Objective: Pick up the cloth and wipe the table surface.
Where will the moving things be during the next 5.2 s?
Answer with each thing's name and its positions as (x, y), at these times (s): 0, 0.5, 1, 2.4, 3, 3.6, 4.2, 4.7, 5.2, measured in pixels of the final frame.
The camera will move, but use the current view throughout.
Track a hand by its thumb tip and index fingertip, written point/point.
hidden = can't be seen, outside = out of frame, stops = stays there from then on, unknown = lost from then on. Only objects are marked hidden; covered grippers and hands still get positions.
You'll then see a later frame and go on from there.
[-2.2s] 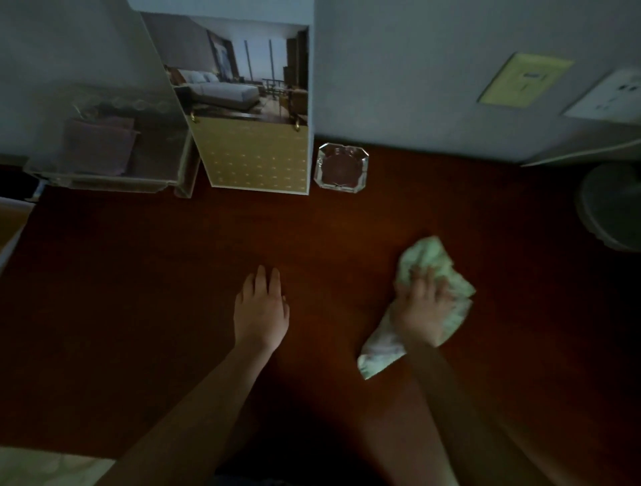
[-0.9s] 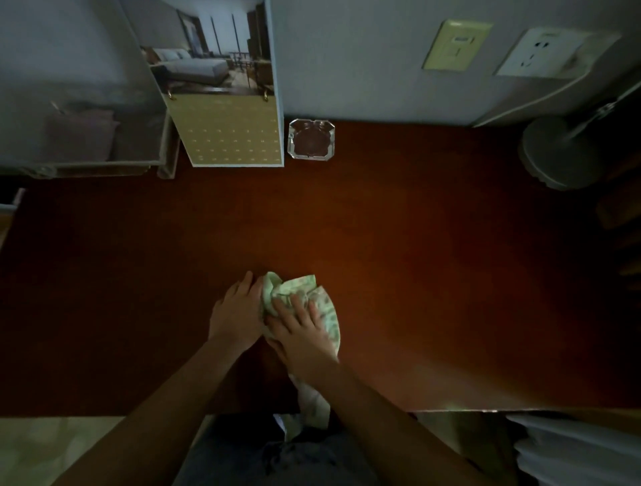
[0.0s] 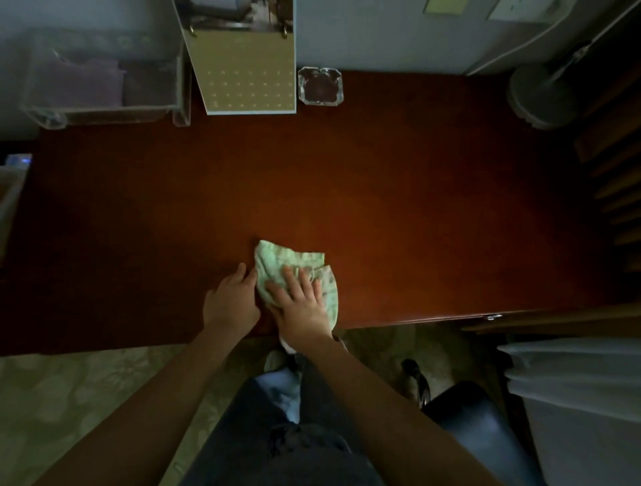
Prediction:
light green cloth: (297, 286) (453, 286) (388, 268) (506, 175) (429, 191) (463, 120) (442, 108) (382, 137) (571, 197)
left hand: (250, 297)/(254, 261) (259, 293)/(256, 250) (329, 248)/(313, 216) (386, 191)/(353, 173) (388, 164)/(365, 147) (382, 165)/(361, 165) (377, 165)/(358, 165) (367, 166)/(357, 143) (391, 189)/(376, 167)
right hand: (273, 303)/(270, 277) (434, 278)/(444, 259) (380, 289)/(371, 270) (490, 164)/(495, 154) (415, 198)/(404, 183) (446, 114)/(438, 109) (424, 104)/(419, 101) (369, 142)/(359, 136) (560, 178)/(565, 177)

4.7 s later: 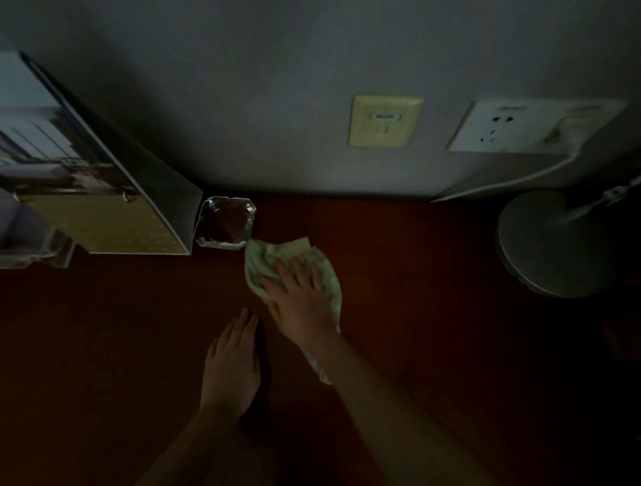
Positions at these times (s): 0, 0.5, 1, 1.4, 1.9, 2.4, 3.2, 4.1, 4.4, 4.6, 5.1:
light green cloth: (297, 289) (595, 449) outside outside outside outside (12, 459) outside outside outside outside
left hand: (255, 342)/(253, 305) (276, 385)/(267, 344) (318, 460)/(319, 401) (307, 470)/(311, 412) (290, 475)/(304, 418) (224, 472)/(228, 418) (7, 434)/(23, 391) outside outside outside outside
right hand: (272, 302)/(269, 284) (559, 395)/(576, 382) outside outside outside/(337, 469) outside/(511, 453) (58, 431)/(106, 395) outside outside outside outside

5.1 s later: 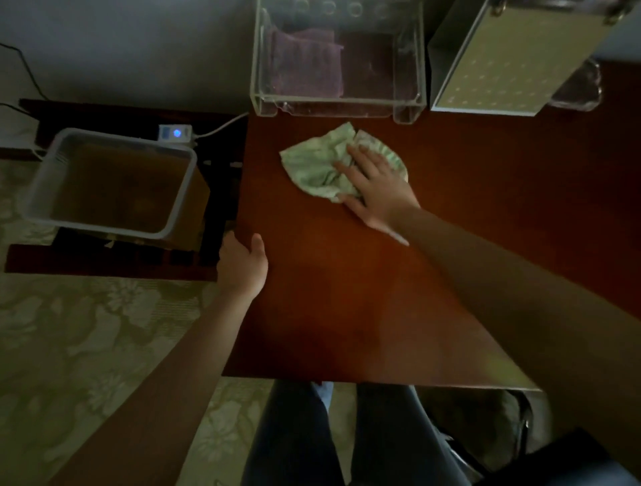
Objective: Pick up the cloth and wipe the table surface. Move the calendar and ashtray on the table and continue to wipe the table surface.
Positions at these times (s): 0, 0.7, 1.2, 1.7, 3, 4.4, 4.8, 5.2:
light green cloth: (344, 170) (384, 210) (394, 265) (407, 274) stops
desk calendar with bedroom photo: (526, 40) (526, 40) (526, 40) (526, 40) outside (354, 43) (325, 44) (328, 49)
left hand: (255, 232)/(231, 228) (328, 213)/(297, 193) (340, 200)/(301, 194) (431, 81)/(408, 76) (590, 2)/outside outside outside/(239, 14) (240, 20)/(233, 36)
right hand: (340, 196)/(339, 160) (395, 226)/(390, 194) (421, 295)/(401, 267) (617, 108)/(618, 97) outside (439, 80)/(432, 83) (368, 91)/(367, 91) (377, 91)/(370, 107)

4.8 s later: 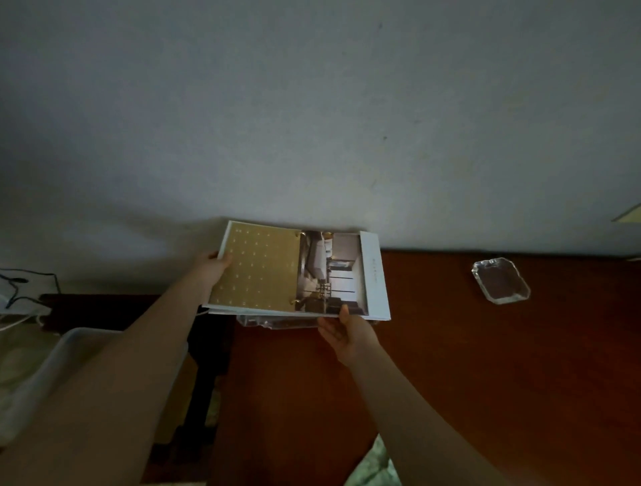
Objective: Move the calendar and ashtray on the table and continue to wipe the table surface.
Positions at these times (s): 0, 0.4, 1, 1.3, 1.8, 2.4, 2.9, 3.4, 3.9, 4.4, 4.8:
light green cloth: (376, 468) (376, 468) (376, 468) (376, 468) (376, 468) (376, 468) (376, 468) (376, 468) (420, 464) (416, 284) (420, 286)
square glass ashtray: (501, 281) (501, 281) (501, 281) (497, 281) (486, 284) (406, 263) (322, 267) stops
left hand: (234, 252)/(233, 256) (233, 260)/(228, 264) (348, 239)/(337, 220) (430, 264)/(425, 253) (478, 277)/(470, 278) (393, 260)/(394, 256) (308, 270)/(311, 263) (303, 329)/(305, 312) (355, 383)/(330, 354) (368, 372)/(323, 349) (370, 372)/(320, 341)
right hand: (333, 313)/(332, 313) (342, 306)/(337, 320) (478, 311)/(473, 318) (524, 293)/(518, 293) (510, 279)/(508, 274) (426, 257)/(424, 254) (334, 265)/(334, 266) (399, 391)/(398, 378) outside/(384, 454) (389, 291)/(386, 270) (395, 296)/(391, 275)

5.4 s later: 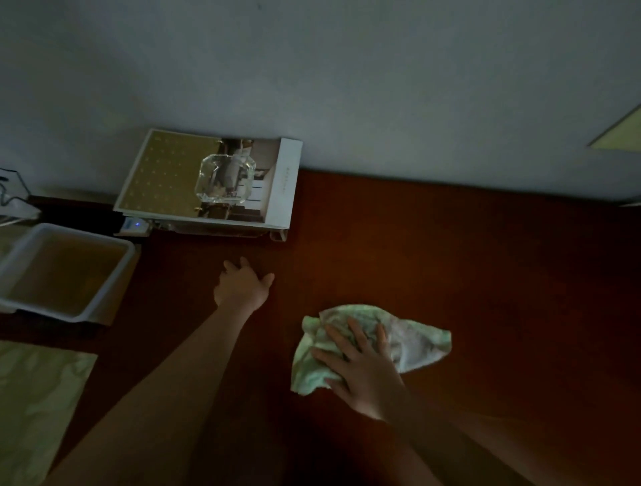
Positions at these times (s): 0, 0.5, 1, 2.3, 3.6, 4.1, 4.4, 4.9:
light green cloth: (361, 346) (449, 260) (445, 213) (466, 225) (368, 260) (236, 349) stops
left hand: (273, 272)/(240, 254) (369, 282)/(338, 235) (373, 286)/(339, 232) (379, 289)/(347, 230) (184, 298)/(174, 281) (96, 199)/(121, 205) (132, 169)/(152, 180) (155, 176)/(165, 189)
right hand: (327, 383)/(319, 353) (414, 263)/(415, 238) (414, 214)/(417, 193) (430, 227)/(435, 206) (330, 271)/(340, 243) (218, 291)/(214, 266) (294, 179)/(308, 184) (285, 175)/(293, 188)

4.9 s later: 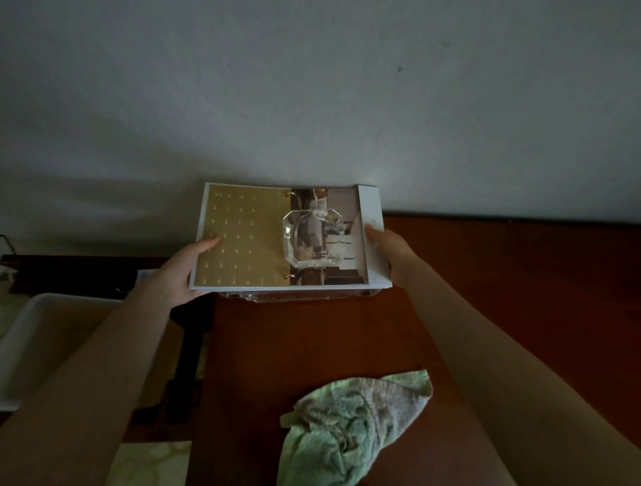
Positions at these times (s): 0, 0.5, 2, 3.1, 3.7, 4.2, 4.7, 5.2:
light green cloth: (347, 425) (347, 425) (347, 425) (286, 341) (266, 235) (330, 398) (381, 253) (367, 304)
desk calendar with bedroom photo: (290, 236) (369, 243) (505, 241) stops
square glass ashtray: (314, 238) (394, 243) (532, 244) stops
clear plastic tray with pink cloth: (298, 295) (375, 300) (511, 297) stops
left hand: (226, 240)/(228, 251) (312, 243)/(307, 251) (236, 337)/(236, 326) (216, 343)/(217, 349) (217, 341)/(217, 341) (218, 342)/(205, 331) (289, 322)/(267, 306) (286, 321)/(261, 307)
right hand: (364, 226)/(365, 236) (440, 225)/(435, 240) (384, 430)/(365, 389) (256, 402)/(240, 379) (221, 245)/(217, 226) (288, 439)/(288, 389) (348, 247)/(357, 225) (332, 319)/(331, 290)

